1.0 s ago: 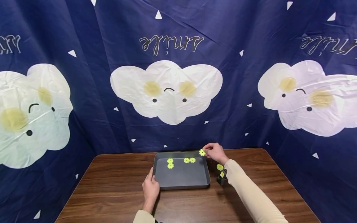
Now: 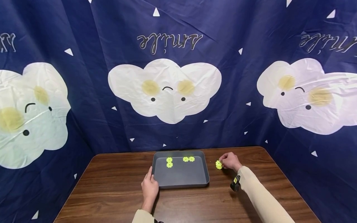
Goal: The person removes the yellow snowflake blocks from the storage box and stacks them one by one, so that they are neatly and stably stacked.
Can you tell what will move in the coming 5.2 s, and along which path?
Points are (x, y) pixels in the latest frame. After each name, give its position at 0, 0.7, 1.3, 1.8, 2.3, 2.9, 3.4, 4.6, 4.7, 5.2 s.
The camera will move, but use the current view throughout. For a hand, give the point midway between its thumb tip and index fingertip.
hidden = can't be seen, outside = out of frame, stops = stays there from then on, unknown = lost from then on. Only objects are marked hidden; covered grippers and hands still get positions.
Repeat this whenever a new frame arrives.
right hand: (217, 163) (217, 164) (217, 165) (217, 165) (215, 161) (192, 150) (181, 158) (181, 164) (181, 163) (185, 161)

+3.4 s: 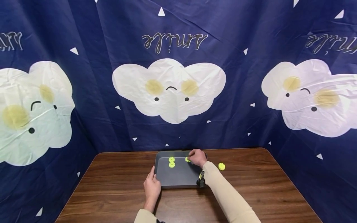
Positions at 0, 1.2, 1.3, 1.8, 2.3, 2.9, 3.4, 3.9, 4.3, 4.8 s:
yellow snowflake block: (187, 160) (188, 161) (188, 161) (190, 163) (190, 161) (212, 150) (223, 160) (222, 164) stops
right hand: (184, 158) (184, 164) (183, 163) (187, 162) (187, 159) (208, 149) (220, 158) (220, 163) stops

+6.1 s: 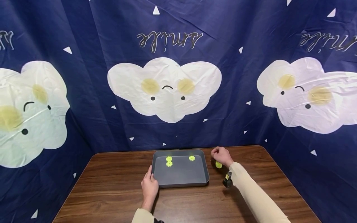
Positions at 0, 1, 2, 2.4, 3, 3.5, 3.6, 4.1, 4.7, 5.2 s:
yellow snowflake block: (192, 158) (190, 158) (190, 160) (190, 160) (188, 161) (186, 159) (187, 158) (207, 147) (219, 160) (219, 163)
right hand: (208, 155) (185, 159) (188, 162) (185, 162) (185, 160) (183, 158) (184, 156) (204, 147) (216, 160) (217, 161)

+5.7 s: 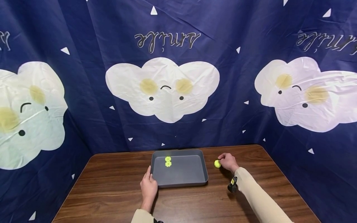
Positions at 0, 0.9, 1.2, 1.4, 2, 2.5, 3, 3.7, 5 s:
yellow snowflake block: (168, 164) (168, 164) (168, 164) (168, 164) (169, 164) (169, 165) (181, 154) (213, 155) (217, 163)
right hand: (216, 161) (201, 149) (174, 155) (165, 163) (164, 166) (167, 164) (178, 152) (212, 155) (217, 163)

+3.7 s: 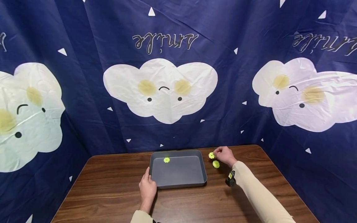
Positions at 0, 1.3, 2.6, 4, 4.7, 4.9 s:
yellow snowflake block: (211, 155) (216, 163) stops
yellow snowflake block: (166, 160) (166, 160) (168, 161) (183, 161) (213, 154) (214, 157)
right hand: (210, 155) (216, 163) (164, 167) (181, 160) (210, 152) (212, 156)

